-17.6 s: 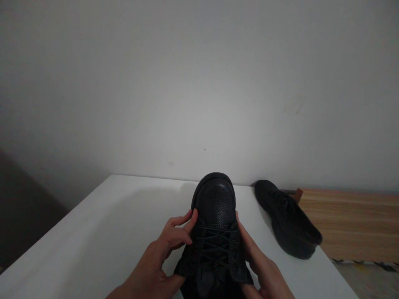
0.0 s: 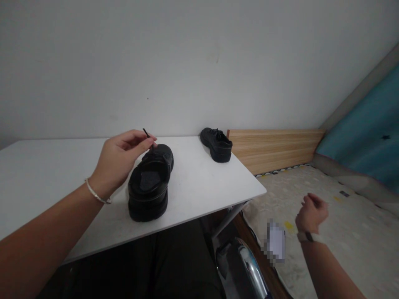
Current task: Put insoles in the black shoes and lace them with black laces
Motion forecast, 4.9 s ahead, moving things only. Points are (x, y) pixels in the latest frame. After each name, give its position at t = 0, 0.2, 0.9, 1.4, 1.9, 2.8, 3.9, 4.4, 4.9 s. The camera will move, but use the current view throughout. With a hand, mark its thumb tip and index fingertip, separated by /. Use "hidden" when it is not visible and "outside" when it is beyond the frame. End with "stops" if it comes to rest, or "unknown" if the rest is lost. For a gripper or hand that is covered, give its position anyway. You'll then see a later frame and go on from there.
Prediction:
black shoelace: (153, 148) (151, 148) (152, 158) (151, 155) (155, 153) (163, 162) (161, 160) (158, 157) (157, 156)
left hand: (156, 141)/(155, 142) (149, 137)/(152, 135) (157, 160)/(158, 157) (154, 158)/(155, 157) (149, 157)/(146, 159) (146, 154)/(144, 156) (150, 158)/(147, 161) (148, 158)/(144, 148) (143, 152)/(138, 139)
right hand: (306, 195)/(311, 197) (291, 155)/(294, 153) (179, 158)/(173, 154) (160, 160)/(160, 158) (169, 147)/(170, 148) (173, 160)/(176, 162) (170, 155)/(172, 158) (168, 154)/(166, 146) (172, 152)/(168, 144)

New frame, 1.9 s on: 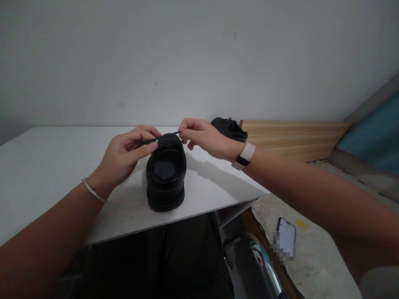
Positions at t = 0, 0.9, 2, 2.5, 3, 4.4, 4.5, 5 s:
black shoelace: (165, 141) (173, 152) (171, 149) (169, 146) stops
left hand: (159, 145)/(156, 148) (156, 142)/(153, 145) (159, 147)/(156, 150) (158, 146)/(153, 135) (153, 140)/(146, 125) (148, 140)/(140, 155) (146, 137)/(138, 152) (142, 130)/(140, 141)
right hand: (180, 136)/(182, 137) (184, 150)/(188, 153) (181, 144)/(183, 147) (179, 143)/(177, 134) (183, 141)/(180, 131) (184, 143)/(190, 146) (185, 142)/(190, 145) (186, 135)/(192, 134)

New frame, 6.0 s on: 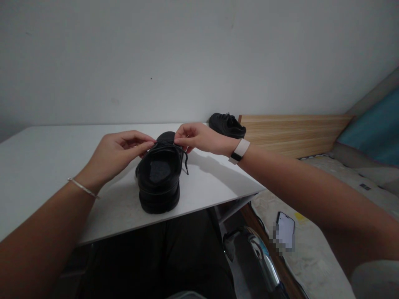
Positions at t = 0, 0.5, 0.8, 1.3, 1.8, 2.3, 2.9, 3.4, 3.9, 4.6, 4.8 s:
left hand: (156, 145)/(155, 144) (152, 143)/(152, 144) (150, 139)/(150, 141) (155, 144)/(153, 146) (156, 145)/(153, 148) (155, 145)/(150, 139) (146, 137)/(144, 141) (142, 132)/(136, 134) (140, 134)/(132, 131) (153, 147)/(152, 139) (148, 140)/(146, 133)
right hand: (174, 141)/(177, 143) (178, 142)/(178, 144) (172, 136)/(171, 134) (177, 146)/(182, 147) (179, 136)/(180, 135) (177, 143)/(176, 128) (180, 137)/(185, 141) (186, 122)/(191, 128) (185, 124)/(190, 127) (175, 138)/(181, 143) (174, 133)/(179, 143)

